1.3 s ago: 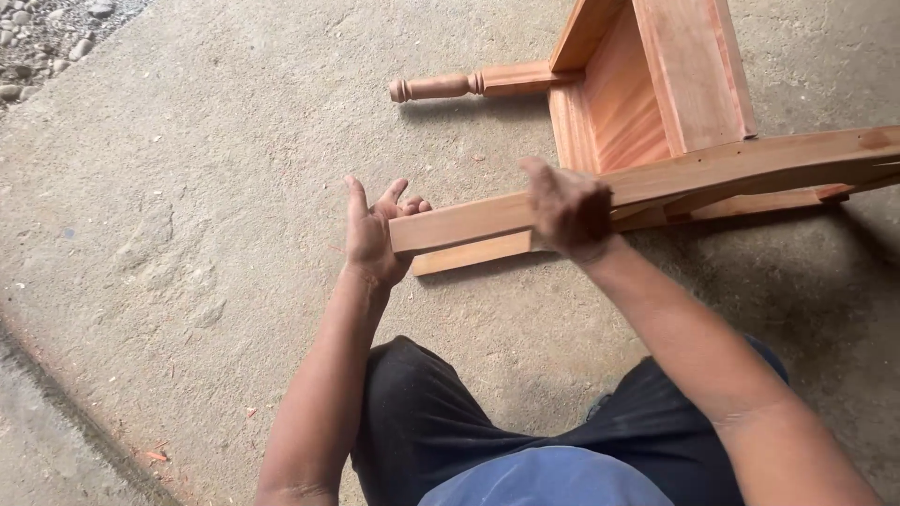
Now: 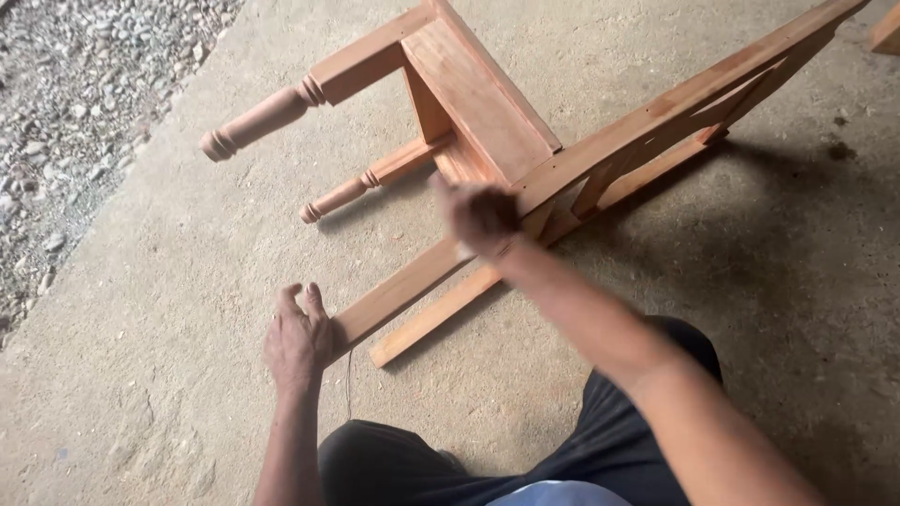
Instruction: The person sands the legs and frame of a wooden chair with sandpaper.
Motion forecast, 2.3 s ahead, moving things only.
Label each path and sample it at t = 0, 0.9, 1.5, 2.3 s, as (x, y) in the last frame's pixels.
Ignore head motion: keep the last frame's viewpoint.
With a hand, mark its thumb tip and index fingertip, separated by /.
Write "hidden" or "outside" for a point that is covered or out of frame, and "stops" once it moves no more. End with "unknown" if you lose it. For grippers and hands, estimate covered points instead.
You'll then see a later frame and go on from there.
small piece of sandpaper: (464, 247) (490, 204) (515, 175) (440, 321)
left hand: (311, 288)/(291, 288) (308, 283)/(302, 287) (306, 286)/(301, 292) (415, 299)/(469, 279)
right hand: (441, 184)/(449, 181) (458, 148)/(477, 187) (487, 124)/(492, 130) (419, 229)/(399, 230)

